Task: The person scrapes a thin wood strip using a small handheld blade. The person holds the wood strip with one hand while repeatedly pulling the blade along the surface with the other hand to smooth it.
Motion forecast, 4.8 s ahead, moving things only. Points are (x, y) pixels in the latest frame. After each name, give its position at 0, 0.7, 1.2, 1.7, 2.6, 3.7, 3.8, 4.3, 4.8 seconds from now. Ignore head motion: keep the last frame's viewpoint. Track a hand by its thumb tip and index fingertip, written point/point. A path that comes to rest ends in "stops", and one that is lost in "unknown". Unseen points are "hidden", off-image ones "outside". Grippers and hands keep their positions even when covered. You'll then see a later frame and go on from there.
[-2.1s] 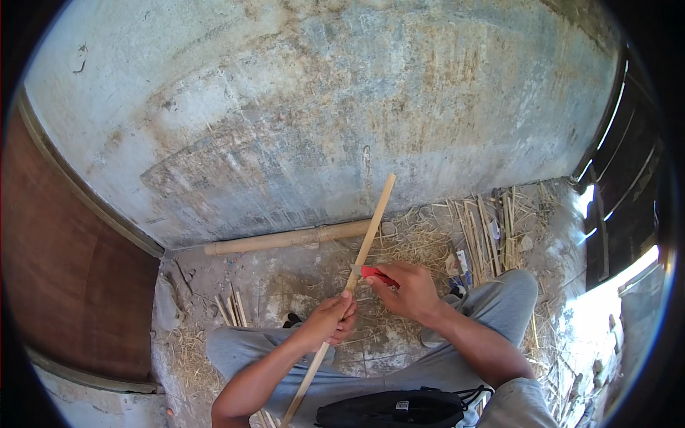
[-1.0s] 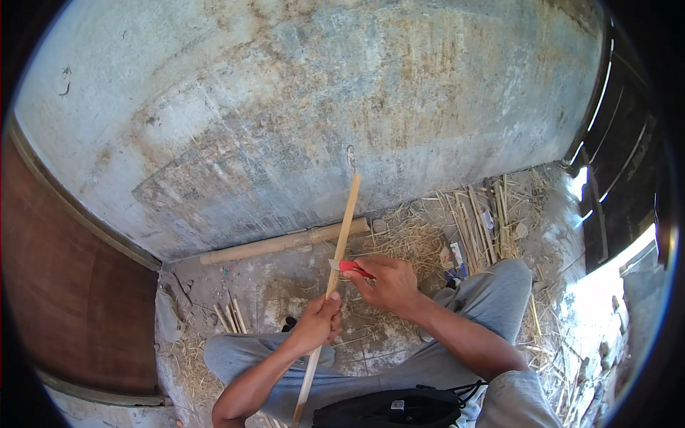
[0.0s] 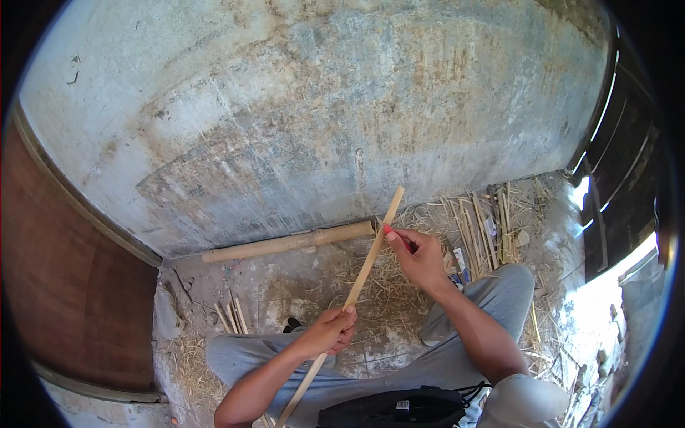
thin bamboo strip: (349, 306) (351, 305) (341, 292) (340, 295) (349, 310) (339, 299) (339, 298) (348, 313) (343, 304)
red utility knife: (394, 235) (387, 252) (367, 280) (366, 275) (403, 227) (364, 276) (364, 275) (404, 227) (376, 264)
left hand: (353, 305)/(347, 327) (356, 306)/(351, 327) (342, 291)/(346, 314) (338, 290)/(338, 317) (348, 303)/(345, 328) (344, 297)/(340, 320) (345, 297)/(340, 320) (353, 313)/(345, 336) (349, 303)/(341, 327)
right hand: (391, 236)/(390, 232) (377, 256)/(381, 260) (364, 288)/(370, 268) (361, 282)/(369, 267) (395, 229)/(400, 228) (361, 285)/(368, 270) (361, 283)/(368, 269) (400, 225)/(406, 225) (372, 266)/(375, 261)

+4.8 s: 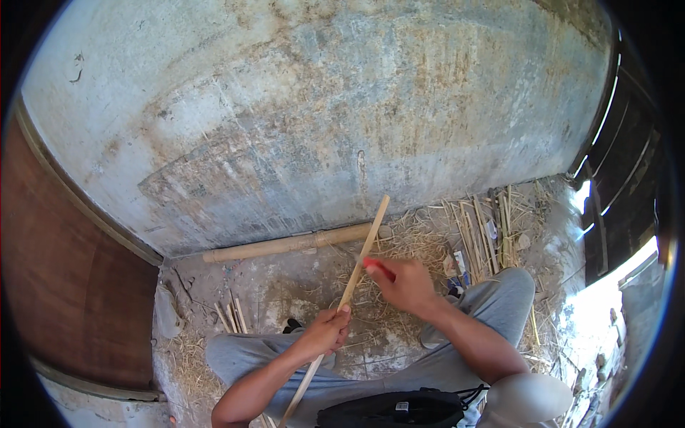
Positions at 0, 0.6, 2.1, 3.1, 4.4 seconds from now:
thin bamboo strip: (342, 306) (340, 302) (337, 293) stops
red utility knife: (376, 266) (365, 278) (374, 267) (365, 279) (371, 278)
left hand: (348, 305)/(340, 328) (346, 300)/(342, 325) (335, 292)/(344, 309) (334, 291)/(341, 318) (331, 291)/(337, 317)
right hand: (372, 268)/(375, 263) (360, 285)/(368, 278) (369, 271)/(369, 264) (361, 288)/(368, 274) (370, 277)/(373, 269)

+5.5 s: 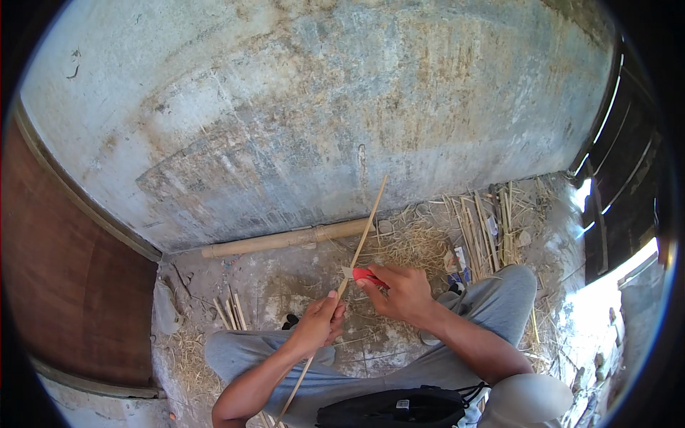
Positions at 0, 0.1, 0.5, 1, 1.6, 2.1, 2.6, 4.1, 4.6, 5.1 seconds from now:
thin bamboo strip: (338, 294) (340, 294) (344, 307) (348, 307) (339, 295) (345, 302) hidden (347, 308) (335, 296) (339, 297)
red utility knife: (366, 276) (368, 273) (400, 233) (435, 206) (363, 282) (390, 250) (368, 277) (430, 213) (373, 271) (368, 276)
left hand: (334, 290)/(336, 316) (335, 291)/(337, 317) (341, 302)/(340, 326) (344, 303)/(341, 329) (333, 289)/(338, 315) (340, 296)/(340, 322) unknown
right hand: (364, 284)/(371, 270) (367, 280)/(374, 266) (394, 238)/(400, 234) (428, 205)/(431, 206) (360, 290)/(366, 281) (384, 254)/(386, 247) (364, 284)/(371, 277) (423, 213)/(429, 218) (370, 275)/(374, 269) (364, 284)/(372, 276)

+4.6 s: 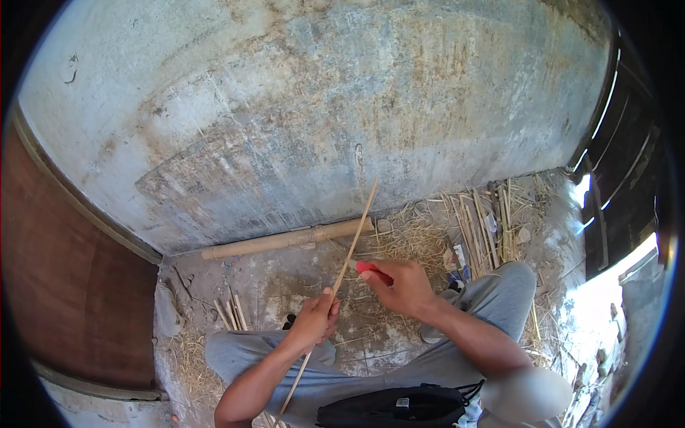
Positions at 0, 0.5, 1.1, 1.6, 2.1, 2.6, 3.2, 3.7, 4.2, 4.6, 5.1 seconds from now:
thin bamboo strip: (333, 295) (337, 296) (344, 308) (339, 300) (341, 302) (335, 298) (339, 297) (336, 297) (341, 301) (343, 311) (334, 301)
red utility knife: (369, 270) (364, 275) (401, 233) (417, 219) (402, 237) (363, 281) (369, 270) (370, 257) (388, 235) (402, 219) (404, 217)
left hand: (328, 287)/(332, 313) (333, 290)/(334, 316) (341, 302)/(339, 328) (333, 297)/(338, 324) (342, 300)/(344, 301) (330, 289)/(343, 305) (333, 294)/(339, 311) (333, 296)/(336, 313) (337, 299)/(339, 319) (339, 304)/(342, 323) (326, 297)/(333, 317)
right hand: (366, 274)/(370, 268) (361, 283)/(369, 275) (396, 233)/(402, 232) (414, 221)/(422, 227) (396, 239)/(403, 238) (359, 289)/(364, 279) (362, 282)/(371, 268) (365, 267)/(374, 255) (384, 237)/(392, 234) (397, 222)/(405, 223) (400, 216)/(404, 230)

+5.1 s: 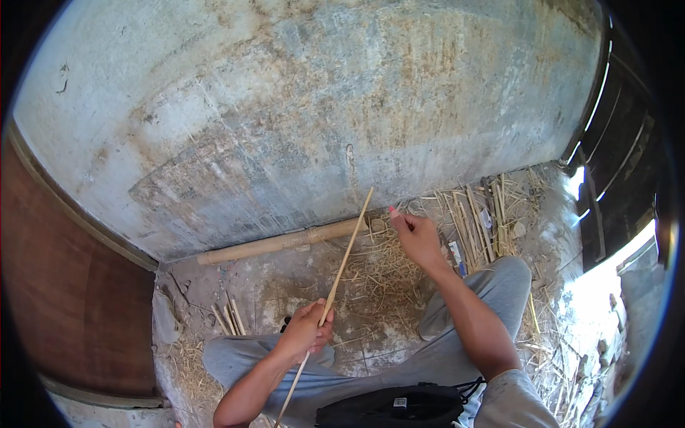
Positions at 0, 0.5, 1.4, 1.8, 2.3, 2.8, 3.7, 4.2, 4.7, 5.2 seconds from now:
thin bamboo strip: (330, 302) (329, 301) (331, 299) (333, 300) (343, 316) (336, 307) (332, 311) (343, 319) (331, 306) (329, 303)
red utility knife: (398, 216) (369, 255) (357, 269) (364, 254) (416, 210) (388, 233) (388, 224) (424, 208) (369, 260) (352, 287)
left hand: (322, 299)/(329, 318) (336, 297)/(334, 308) (337, 299)/(337, 317) (338, 303)/(335, 320) (348, 319)/(341, 331) (343, 311)/(338, 318) (339, 313)/(330, 325) (344, 322)/(336, 332) (337, 309)/(331, 321) (336, 304)/(332, 313)
right hand: (393, 214)/(398, 229) (363, 258)/(367, 256) (356, 275)/(365, 266) (363, 258)/(371, 252) (408, 208)/(415, 213) (385, 233)/(393, 238) (386, 225)/(392, 223) (412, 207)/(419, 216) (366, 260)/(368, 257) (350, 294)/(358, 286)

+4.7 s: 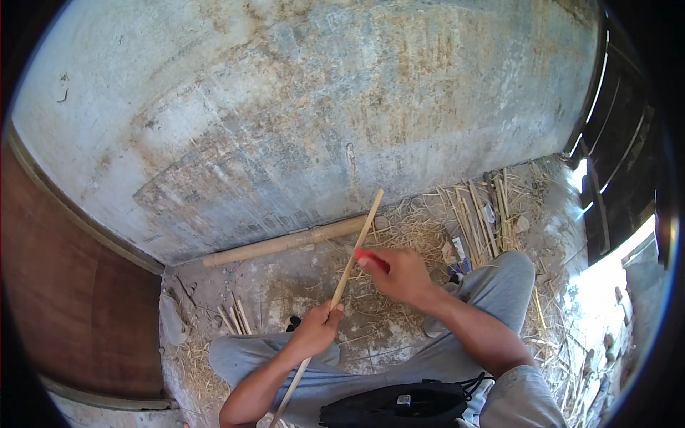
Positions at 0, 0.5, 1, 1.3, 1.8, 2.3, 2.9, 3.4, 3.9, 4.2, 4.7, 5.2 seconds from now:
thin bamboo strip: (334, 304) (331, 301) (331, 301) (331, 300) (339, 302) (333, 298) (330, 299) (347, 314) (344, 309) (345, 308) (337, 299) (336, 300)
red utility knife: (369, 258) (354, 285) (351, 284) (350, 281) (371, 263) (356, 277) (354, 273) (404, 215) (391, 233) (387, 242) (358, 283) (359, 271)
left hand: (339, 307)/(334, 320) (338, 303)/(335, 312) (337, 303)/(334, 309) (338, 303)/(334, 311) (346, 305)/(340, 320) (339, 303)/(337, 317) (338, 302)/(333, 315) (354, 320)/(344, 331) (350, 316)/(341, 327) (352, 315)/(341, 327) (344, 307)/(341, 318) (341, 307)/(339, 321)
right hand: (366, 258)/(369, 255) (351, 292)/(359, 284) (349, 294)/(358, 282) (349, 289)/(357, 278) (370, 260)/(375, 255) (352, 287)/(361, 276) (351, 282)/(363, 271) (399, 217)/(405, 218) (388, 232)/(391, 235) (385, 242)/(385, 238) (356, 289)/(364, 282) (355, 282)/(364, 272)

